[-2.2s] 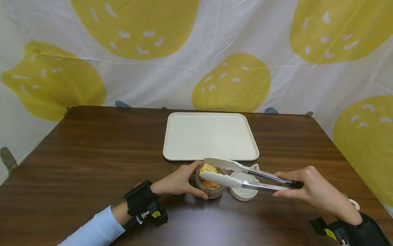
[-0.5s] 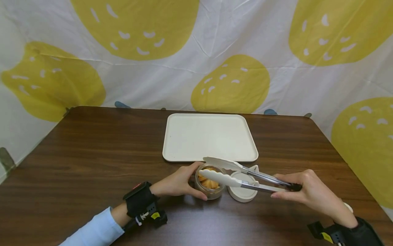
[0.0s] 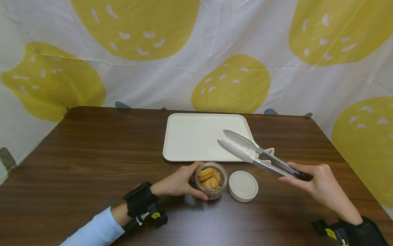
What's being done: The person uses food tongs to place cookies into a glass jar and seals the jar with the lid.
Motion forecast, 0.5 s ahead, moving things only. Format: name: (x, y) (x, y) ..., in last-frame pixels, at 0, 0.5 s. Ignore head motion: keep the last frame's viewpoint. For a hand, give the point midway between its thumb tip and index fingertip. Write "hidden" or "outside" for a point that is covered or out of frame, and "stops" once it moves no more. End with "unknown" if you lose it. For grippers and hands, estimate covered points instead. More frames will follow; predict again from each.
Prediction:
metal tongs with white tips: (268, 160) (295, 150)
right hand: (274, 168) (291, 156)

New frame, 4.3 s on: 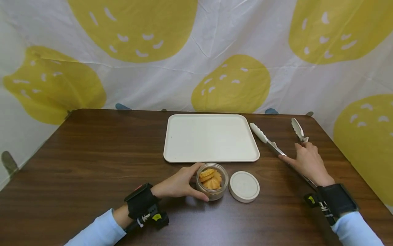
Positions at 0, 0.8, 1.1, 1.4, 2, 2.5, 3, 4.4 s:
round white jar lid: (244, 186) (244, 186) (243, 185) (242, 184) (239, 173) (231, 170) (218, 172) (213, 177)
right hand: (278, 152) (233, 177) (229, 179) (229, 177) (228, 165) (221, 163) (208, 168) (198, 176)

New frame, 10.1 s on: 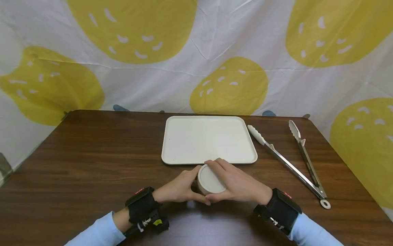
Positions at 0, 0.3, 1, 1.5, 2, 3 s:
round white jar lid: (212, 179) (212, 178) (212, 179) (212, 178) (213, 179) (189, 157)
glass cookie jar: (211, 186) (211, 185) (211, 185) (212, 185) (212, 186) (189, 165)
left hand: (207, 179) (207, 180) (207, 180) (206, 180) (207, 179) (186, 162)
right hand: (202, 175) (201, 175) (202, 173) (202, 173) (206, 177) (188, 160)

